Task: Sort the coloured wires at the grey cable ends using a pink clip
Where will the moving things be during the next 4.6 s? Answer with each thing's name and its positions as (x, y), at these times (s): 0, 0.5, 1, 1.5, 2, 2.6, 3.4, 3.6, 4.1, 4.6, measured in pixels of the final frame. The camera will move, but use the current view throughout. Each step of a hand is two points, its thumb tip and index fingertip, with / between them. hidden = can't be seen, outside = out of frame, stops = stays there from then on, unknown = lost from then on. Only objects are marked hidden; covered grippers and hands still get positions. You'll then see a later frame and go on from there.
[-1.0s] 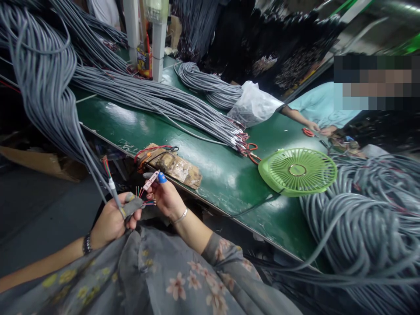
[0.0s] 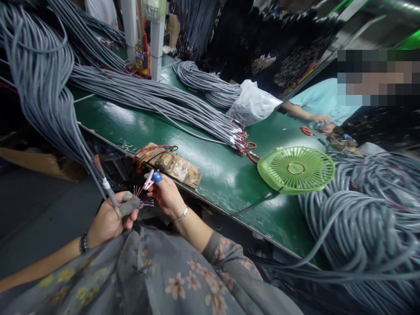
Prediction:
grey cable with coloured wires: (109, 190) (117, 185) (118, 186) (110, 187) (117, 189) (118, 197) (116, 198) (114, 192) (122, 188) (111, 194)
left hand: (145, 202)/(135, 208) (148, 196)/(139, 207) (149, 198)/(138, 210) (142, 199)/(133, 205) (144, 198)/(136, 204) (144, 208)/(135, 214) (146, 207)/(136, 217) (146, 203)/(135, 210) (150, 196)/(140, 204) (144, 204)/(135, 207)
right hand: (149, 169)/(149, 179) (153, 166)/(145, 179) (157, 164)/(145, 178) (155, 168)/(147, 178) (154, 168)/(148, 177) (139, 202)/(145, 200) (143, 185)/(148, 193) (152, 171)/(146, 185) (153, 165)/(146, 179) (151, 167)/(144, 181)

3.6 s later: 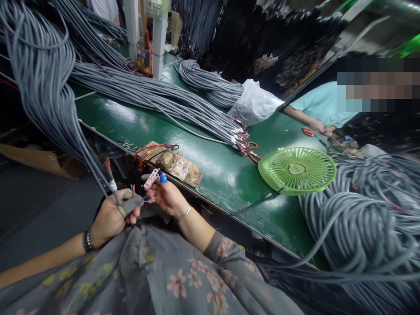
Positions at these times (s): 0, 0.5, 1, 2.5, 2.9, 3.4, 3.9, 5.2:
grey cable with coloured wires: (110, 201) (110, 202) (110, 201) (107, 218) (108, 212) (107, 208) (109, 202) (109, 200)
grey cable with coloured wires: (115, 191) (123, 186) (112, 192) (132, 196) (121, 191) (112, 194) (110, 188) (112, 187)
left hand: (146, 202)/(136, 208) (151, 195)/(141, 202) (145, 203)/(136, 205) (151, 211)/(139, 220) (146, 200)/(136, 208) (142, 203)/(135, 210) (144, 201)/(138, 202) (147, 198)/(138, 201)
right hand: (153, 170)/(146, 184) (153, 164)/(147, 177) (151, 166)/(144, 179) (138, 198)/(145, 199) (137, 199)/(145, 198) (131, 192)/(142, 195) (154, 168)/(147, 180) (156, 165)/(146, 179)

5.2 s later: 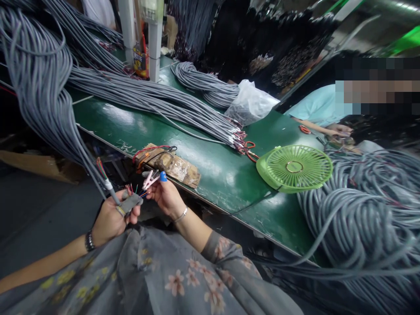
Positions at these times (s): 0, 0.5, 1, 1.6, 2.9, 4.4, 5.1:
grey cable with coloured wires: (111, 190) (116, 188) (114, 195) (120, 199) (114, 187) (120, 198) (121, 190)
left hand: (145, 200)/(137, 203) (146, 198)/(137, 203) (143, 205)/(135, 211) (145, 206)/(136, 216) (147, 199)/(139, 203) (148, 206)/(138, 213) (148, 197)/(139, 203)
right hand: (155, 167)/(145, 181) (152, 165)/(144, 178) (150, 199)/(144, 198) (137, 200)/(145, 201) (153, 166)/(145, 182) (140, 192)/(149, 195) (153, 164)/(143, 177)

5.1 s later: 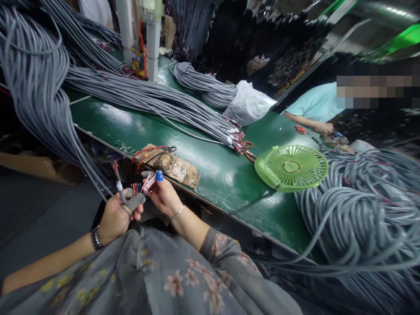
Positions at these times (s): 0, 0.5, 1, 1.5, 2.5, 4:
grey cable with coloured wires: (121, 192) (111, 195) (112, 190) (116, 193) (151, 223) (123, 218)
left hand: (148, 198)/(139, 204) (141, 202)/(134, 206) (140, 195)/(133, 199) (142, 197)/(134, 203) (154, 231)/(157, 233) (146, 210)/(138, 214)
right hand: (153, 165)/(143, 178) (156, 166)/(146, 181) (149, 171)/(149, 181) (151, 170)/(145, 180) (158, 226)/(157, 215) (137, 204)/(147, 204)

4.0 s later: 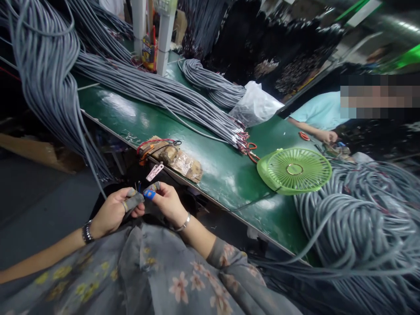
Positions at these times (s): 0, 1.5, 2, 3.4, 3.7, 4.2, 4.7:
grey cable with coloured wires: (125, 205) (128, 193) (128, 197) (125, 198) (127, 202) (126, 203) (126, 194)
left hand: (148, 199)/(140, 203) (146, 190)/(140, 195) (150, 193)/(139, 201) (146, 192)/(137, 201) (143, 198)/(137, 205) (144, 197)/(137, 205) (148, 189)/(137, 195)
right hand: (140, 192)/(149, 194) (160, 157)/(148, 172) (157, 165)/(153, 175) (159, 163)/(147, 175) (136, 190)/(141, 188) (137, 189)/(146, 192) (160, 158)/(145, 173)

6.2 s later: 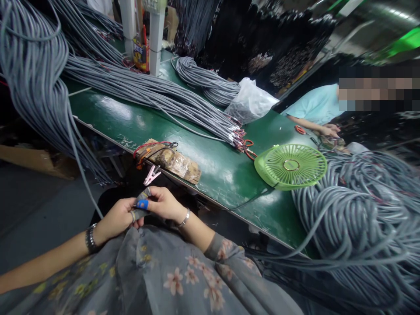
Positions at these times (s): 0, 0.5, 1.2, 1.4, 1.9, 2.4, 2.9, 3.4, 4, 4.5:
grey cable with coloured wires: (131, 213) (130, 210) (125, 206) (126, 205) (128, 204) (127, 205) (129, 198) (129, 200) stops
left hand: (150, 215)/(142, 217) (151, 207)/(144, 213) (145, 198)/(136, 205) (144, 198)/(135, 206) (147, 198)/(138, 207) (144, 202)/(135, 207) (149, 195)/(137, 202) (149, 199)/(135, 206) stops
right hand: (134, 209)/(138, 204) (140, 199)/(146, 199) (140, 199)/(148, 199) (146, 190)/(147, 195) (137, 191)/(146, 191) (157, 169)/(152, 186) (157, 168)/(144, 179) (157, 162)/(146, 178) (153, 167)/(148, 177) (156, 163)/(147, 177)

